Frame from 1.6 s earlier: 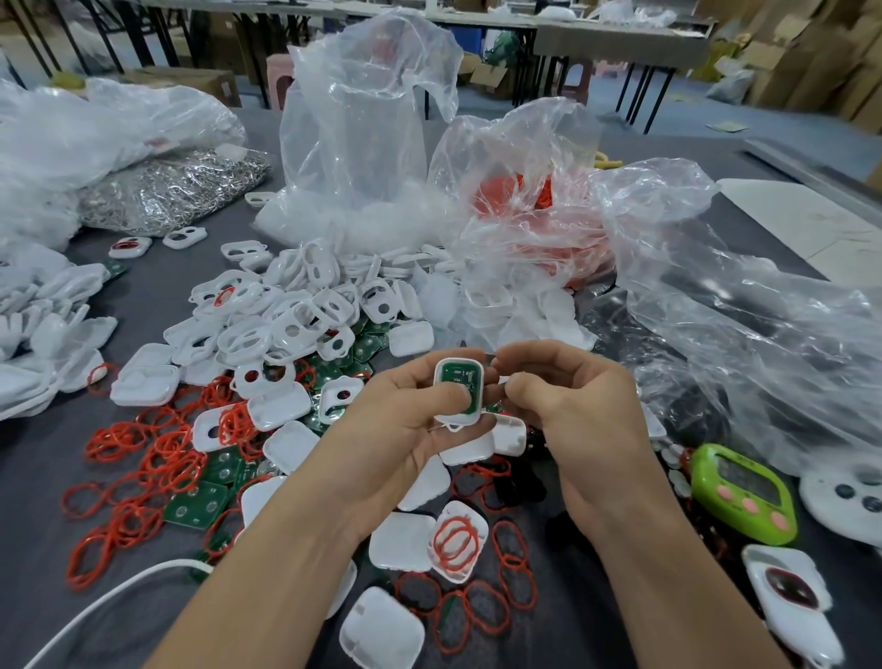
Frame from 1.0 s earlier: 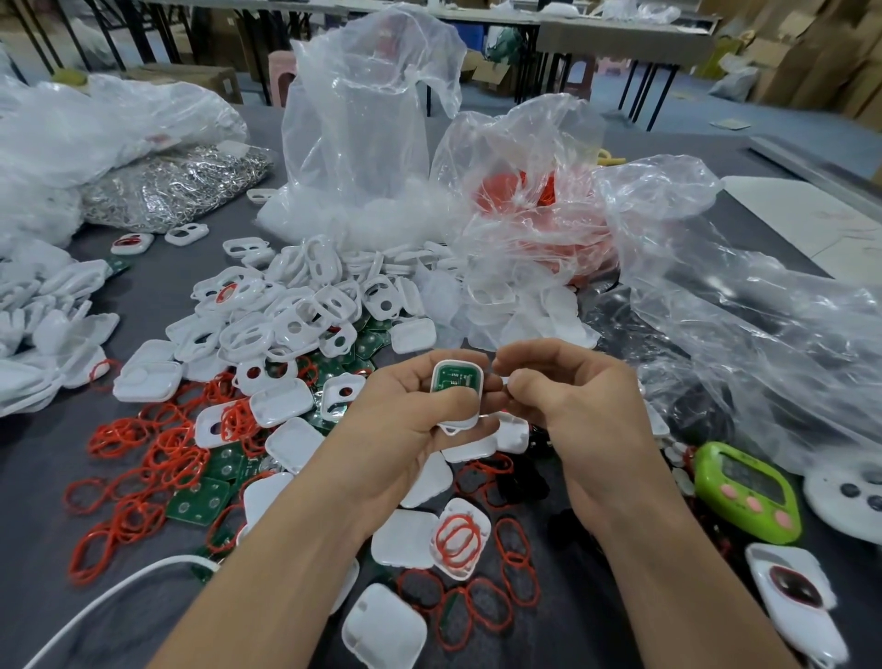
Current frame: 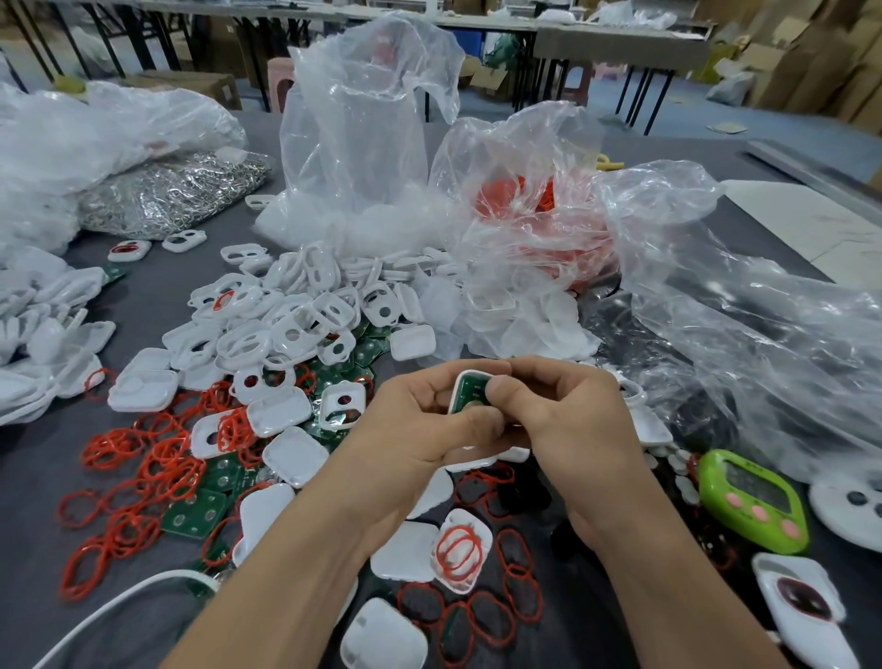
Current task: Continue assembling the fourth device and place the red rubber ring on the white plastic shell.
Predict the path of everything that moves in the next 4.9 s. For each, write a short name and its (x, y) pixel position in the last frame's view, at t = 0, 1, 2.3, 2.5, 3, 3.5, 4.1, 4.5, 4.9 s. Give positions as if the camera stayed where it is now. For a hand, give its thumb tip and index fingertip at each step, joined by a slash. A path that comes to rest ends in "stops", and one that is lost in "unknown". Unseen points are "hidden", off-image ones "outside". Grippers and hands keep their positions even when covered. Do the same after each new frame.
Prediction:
left hand: (493, 420)/(508, 378) (485, 404)/(485, 385) (490, 421)/(489, 391) (488, 421)/(488, 395) (487, 412)/(489, 388) (482, 412)/(484, 387) (483, 418)/(479, 382) (480, 421)/(490, 380) (478, 406)/(490, 379)
right hand: (488, 380)/(475, 372) (494, 371)/(483, 377) (488, 387)/(486, 364) (485, 394)/(480, 374) (478, 387)/(473, 374) (484, 384)/(474, 376) (486, 390)/(471, 374) (509, 386)/(488, 377) (539, 371)/(522, 366)

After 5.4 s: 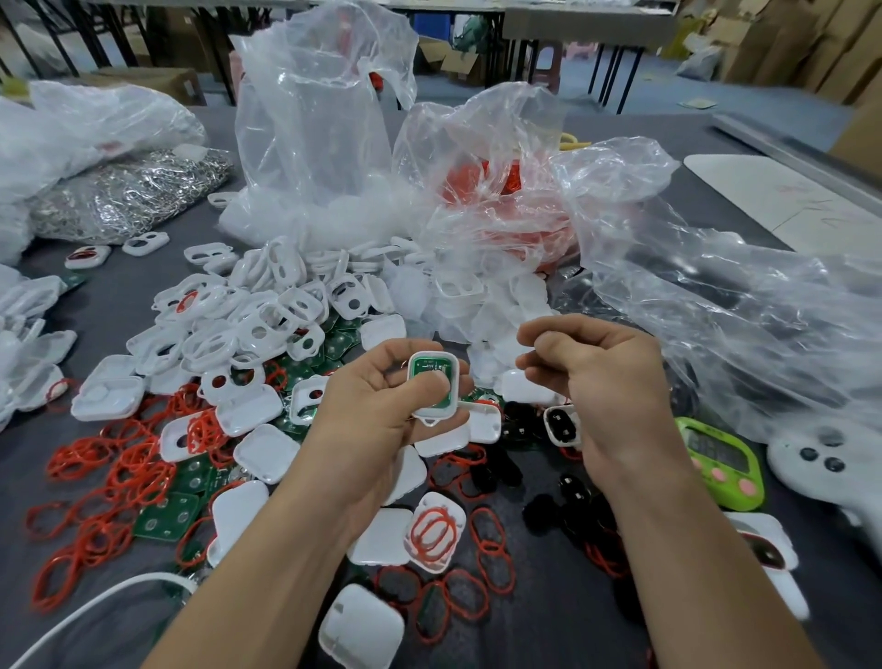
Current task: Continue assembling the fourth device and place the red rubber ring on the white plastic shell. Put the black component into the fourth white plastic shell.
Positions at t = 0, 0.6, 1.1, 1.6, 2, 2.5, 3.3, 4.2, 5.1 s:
white device shell with green circuit board and black face: (433, 385) (418, 382) (402, 379) (402, 379) (414, 382) (418, 383) (422, 383) (437, 391) (442, 387)
white plastic back cover: (442, 440) (442, 440) (432, 432) (449, 421) (487, 364) (477, 376) (520, 373) (432, 389) (437, 383)
left hand: (442, 383)/(443, 358) (430, 386)/(431, 354) (418, 380)/(418, 348) (413, 378)/(419, 351) (403, 381)/(434, 346) (412, 379)/(442, 354) (422, 392)/(447, 352) (412, 361)/(451, 350) (435, 400)/(464, 347)
right hand: (539, 343)/(519, 333) (533, 424)/(521, 408) (448, 438)/(435, 414) (466, 436)/(459, 398) (495, 403)/(498, 354) (490, 416)/(489, 355) (521, 369)/(505, 326) (441, 370)/(439, 344) (444, 360)/(448, 369)

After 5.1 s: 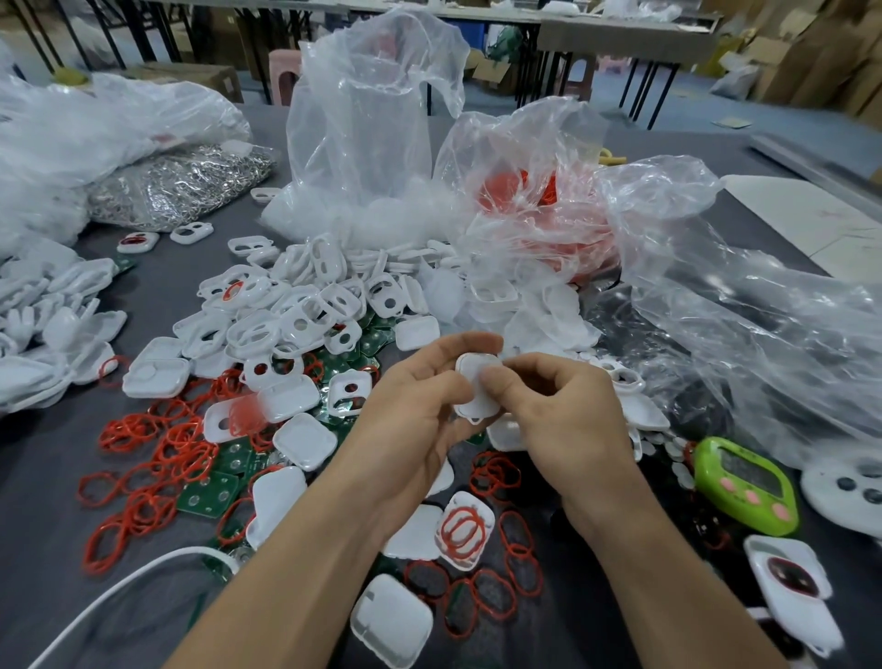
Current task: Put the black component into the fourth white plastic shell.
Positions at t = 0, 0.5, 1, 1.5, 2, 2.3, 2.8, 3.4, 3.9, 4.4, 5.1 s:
white device shell with green circuit board and black face: (477, 389) (489, 385) (496, 378) (495, 367) (498, 365) (502, 368) (498, 366) (495, 390) (502, 404) (491, 405) (500, 389)
white plastic back cover: (478, 385) (489, 384) (496, 375) (498, 365) (502, 365) (508, 368) (502, 367) (495, 390) (502, 403) (491, 402) (500, 388)
left hand: (470, 402)/(501, 351) (474, 371)/(488, 348) (483, 379)/(489, 344) (479, 375)/(493, 348) (485, 374)/(500, 348) (491, 373)/(506, 350) (485, 375)/(496, 346) (472, 377)/(500, 357) (479, 384)/(498, 367) (471, 379)/(491, 363) (496, 387)/(507, 357)
right hand: (481, 364)/(484, 372) (500, 370)/(499, 363) (517, 359)/(511, 351) (479, 387)/(501, 328) (486, 379)/(503, 324) (488, 383)/(507, 336) (485, 377)/(498, 328) (508, 370)/(500, 365) (511, 375)/(499, 366) (506, 373)/(480, 376) (504, 366)/(484, 360)

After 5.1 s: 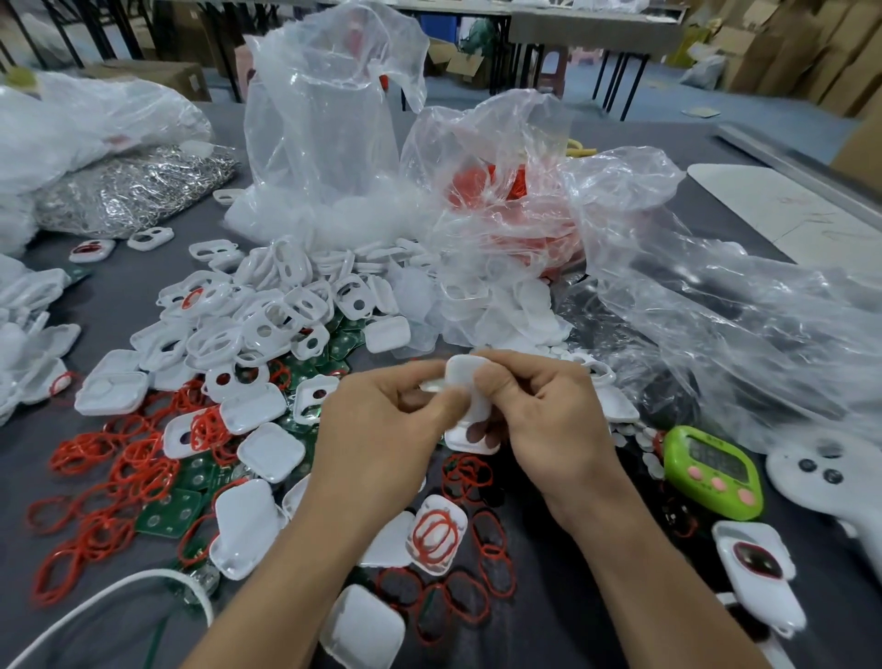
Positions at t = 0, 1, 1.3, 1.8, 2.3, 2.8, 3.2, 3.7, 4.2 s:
white device shell with green circuit board and black face: (467, 389) (466, 393) (466, 392) (464, 390) (460, 399) (465, 382) (458, 371) (473, 370) (479, 394)
white plastic back cover: (467, 388) (466, 389) (466, 389) (464, 387) (459, 398) (464, 380) (458, 367) hidden hidden
left hand: (463, 387)/(473, 357) (475, 413)/(473, 373) (470, 401)/(476, 362) (467, 393)/(477, 348) (468, 379)/(469, 347) (463, 387)/(464, 348) (462, 380)/(453, 354) (470, 394)/(461, 353) (472, 388)/(479, 355)
right hand: (471, 365)/(450, 361) (459, 420)/(452, 381) (475, 383)/(460, 372) (476, 377)/(465, 358) (476, 374)/(457, 363) (480, 362)/(465, 354) (468, 375)/(458, 353) (472, 370)/(447, 344) (478, 390)/(460, 377)

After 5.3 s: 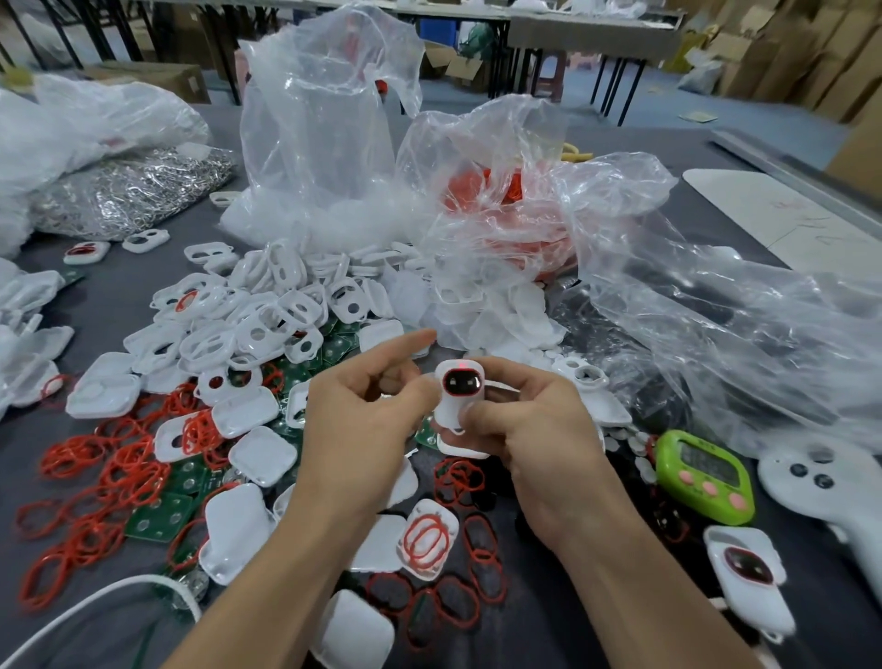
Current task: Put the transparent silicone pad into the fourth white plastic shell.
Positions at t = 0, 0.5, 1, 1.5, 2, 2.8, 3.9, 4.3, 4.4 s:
white device shell with green circuit board and black face: (459, 395) (486, 384) (486, 377) (602, 494) (701, 600) stops
white plastic front shell with cutouts: hidden hidden hidden hidden hidden hidden (437, 382) (417, 382) (416, 376)
left hand: (440, 382)/(438, 332) (434, 398)/(455, 346) (444, 403)/(463, 353) (491, 460)/(527, 395) (555, 514)/(577, 424) (378, 377)/(368, 337) (440, 378)/(450, 346) (403, 358)/(435, 359) (403, 350)/(426, 355)
right hand: (455, 427)/(436, 380) (480, 412)/(473, 370) (481, 423)/(470, 363) (606, 544)/(593, 476) (810, 618)/(790, 586) (428, 331)/(408, 316) (434, 434)/(421, 390) (535, 414)/(517, 416) (511, 408)/(497, 407)

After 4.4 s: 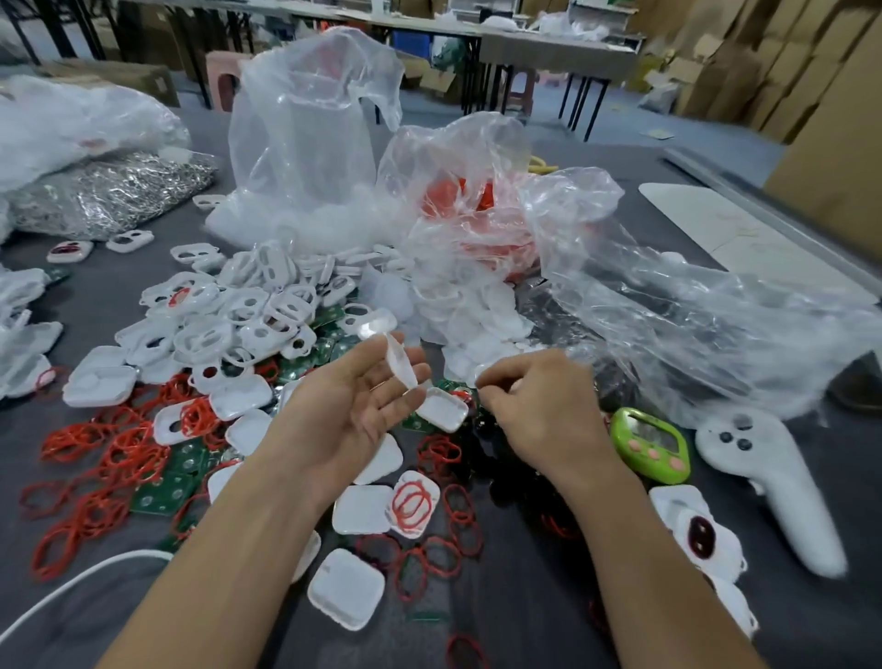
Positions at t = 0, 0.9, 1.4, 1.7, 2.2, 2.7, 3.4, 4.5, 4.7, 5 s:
white plastic front shell with cutouts: (400, 361) (411, 403) (434, 405) (426, 405) (427, 409) (422, 403) (427, 379) (430, 358) stops
red rubber ring: hidden (472, 364) (463, 368) (451, 379) (441, 394) (429, 388) (435, 366) (436, 369) stops
left hand: (388, 338)/(408, 343) (418, 368)/(412, 356) (421, 377)/(432, 370) (420, 366)/(425, 372) (432, 398)/(427, 350) (423, 384)/(414, 336) (429, 361)/(416, 311) (438, 365)/(446, 332) (439, 366)/(447, 333) (437, 372)/(446, 343)
right hand: (484, 390)/(471, 390) (467, 367)/(474, 365) (434, 383)/(468, 355) (425, 396)/(436, 365) (434, 404)/(425, 362) (425, 402)/(415, 369) (442, 364)/(440, 364) stops

